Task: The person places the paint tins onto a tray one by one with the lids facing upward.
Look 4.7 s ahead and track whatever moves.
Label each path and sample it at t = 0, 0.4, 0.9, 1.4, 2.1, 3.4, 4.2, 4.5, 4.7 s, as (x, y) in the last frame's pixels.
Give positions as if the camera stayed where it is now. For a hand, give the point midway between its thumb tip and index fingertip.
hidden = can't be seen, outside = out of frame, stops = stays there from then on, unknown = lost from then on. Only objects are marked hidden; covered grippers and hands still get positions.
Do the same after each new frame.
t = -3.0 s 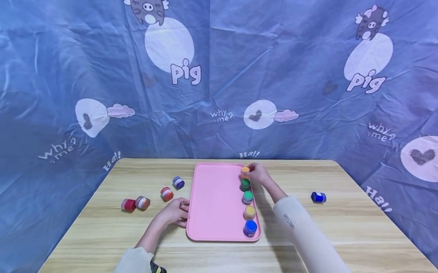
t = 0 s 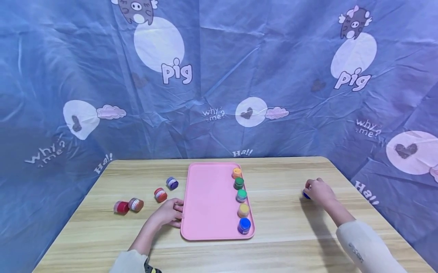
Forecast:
dark blue paint tin: (308, 193) (308, 193) (307, 191) (300, 189) (277, 188) (233, 204) (221, 225) stops
right hand: (314, 192) (317, 192) (316, 195) (306, 194) (281, 191) (233, 206) (225, 229) stops

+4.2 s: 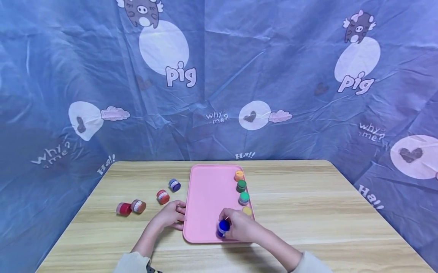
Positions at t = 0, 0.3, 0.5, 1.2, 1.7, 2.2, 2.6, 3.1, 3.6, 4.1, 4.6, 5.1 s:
orange-red paint tin: (163, 197) (163, 197) (163, 197) (163, 197) (163, 197) (163, 197) (164, 198) (166, 198) (171, 198) (171, 197) (176, 194) (190, 194)
left hand: (189, 216) (189, 216) (189, 217) (189, 217) (189, 217) (189, 217) (176, 198) (167, 193) (171, 201) (173, 202) (181, 197) (198, 196)
right hand: (228, 232) (228, 233) (228, 234) (236, 214) (259, 200) (258, 209) stops

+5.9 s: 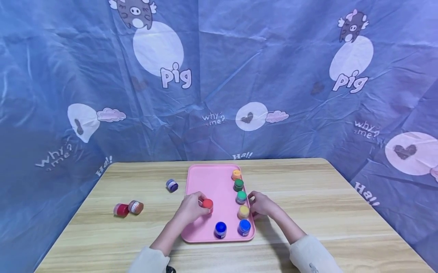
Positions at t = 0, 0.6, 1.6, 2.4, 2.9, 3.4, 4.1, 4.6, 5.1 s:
orange-red paint tin: (207, 206) (214, 213) stops
brown paint tin: (136, 207) (136, 207) (136, 207) (136, 207) (136, 207) (141, 209) (148, 212) stops
left hand: (212, 209) (219, 217) (220, 220) (166, 201) (134, 214) (145, 211) (151, 218) stops

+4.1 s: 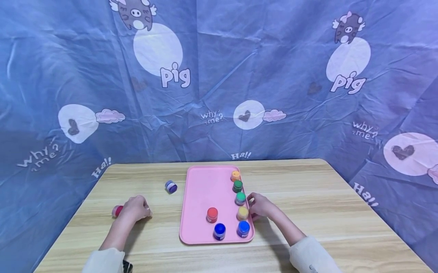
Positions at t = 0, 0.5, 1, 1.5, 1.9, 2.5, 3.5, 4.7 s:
brown paint tin: (146, 209) (146, 211) (146, 210) (155, 204) (166, 201) (183, 196) (204, 193) (210, 196)
left hand: (149, 215) (152, 219) (152, 217) (162, 209) (173, 204) (192, 200) (207, 196) (213, 197)

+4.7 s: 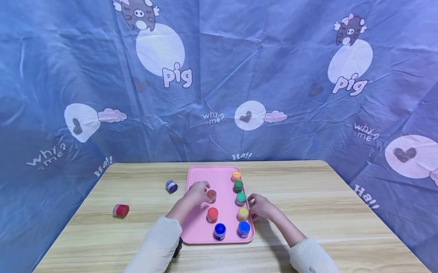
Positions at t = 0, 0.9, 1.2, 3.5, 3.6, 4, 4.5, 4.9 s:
crimson paint tin: (121, 211) (121, 211) (121, 211) (128, 202) (128, 202) (128, 201) (134, 195) (144, 194)
left hand: (213, 197) (158, 191) (141, 197) (126, 208) (127, 208) (127, 206) (136, 200) (147, 197)

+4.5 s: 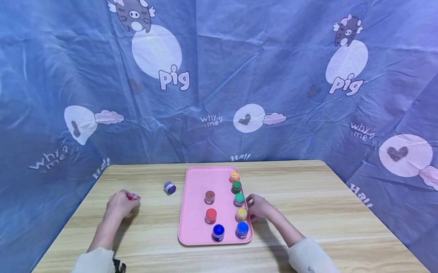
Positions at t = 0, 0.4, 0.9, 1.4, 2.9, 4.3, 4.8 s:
crimson paint tin: (132, 198) (142, 196) (157, 195) (171, 194) (194, 201) stops
left hand: (135, 202) (145, 199) (162, 197) (177, 197) (197, 204) (193, 194) (174, 188)

